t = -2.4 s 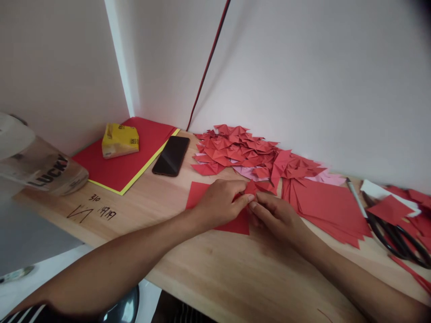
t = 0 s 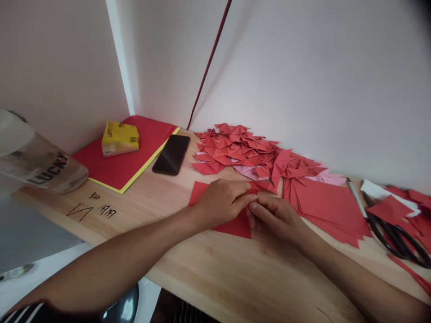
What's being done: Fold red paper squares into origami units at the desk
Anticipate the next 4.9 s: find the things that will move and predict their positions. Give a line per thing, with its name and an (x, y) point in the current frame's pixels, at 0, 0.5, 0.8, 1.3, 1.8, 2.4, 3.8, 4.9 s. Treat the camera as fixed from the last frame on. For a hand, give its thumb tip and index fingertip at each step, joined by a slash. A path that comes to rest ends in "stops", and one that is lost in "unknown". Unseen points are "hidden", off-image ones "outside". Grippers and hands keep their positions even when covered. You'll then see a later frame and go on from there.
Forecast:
left hand: (256, 195)/(245, 207) (260, 192)/(241, 205) (257, 194)/(235, 204) (259, 192)/(244, 207) (259, 192)/(242, 206) (258, 193)/(242, 206) (260, 197)/(249, 211) (259, 198)/(249, 211)

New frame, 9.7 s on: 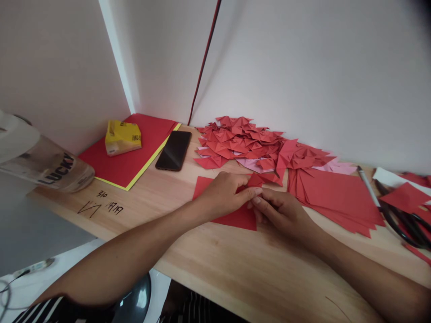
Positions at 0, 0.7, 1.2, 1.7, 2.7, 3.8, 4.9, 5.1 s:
left hand: (263, 189)/(253, 203) (263, 190)/(252, 203) (263, 190)/(252, 203) (264, 190)/(253, 203) (265, 190)/(251, 204) (263, 190)/(254, 198) (262, 187)/(243, 197) (264, 188)/(242, 196)

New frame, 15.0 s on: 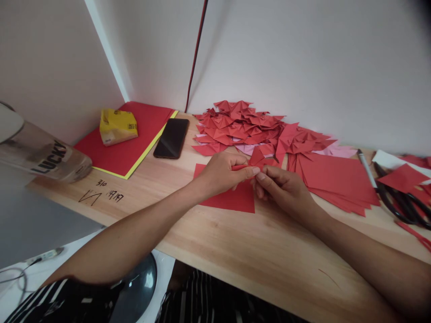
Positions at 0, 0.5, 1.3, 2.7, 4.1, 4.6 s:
left hand: (262, 168)/(240, 183) (261, 170)/(243, 182) (264, 173)/(245, 183) (263, 172)/(242, 184) (264, 174)/(249, 186) (264, 172)/(244, 182)

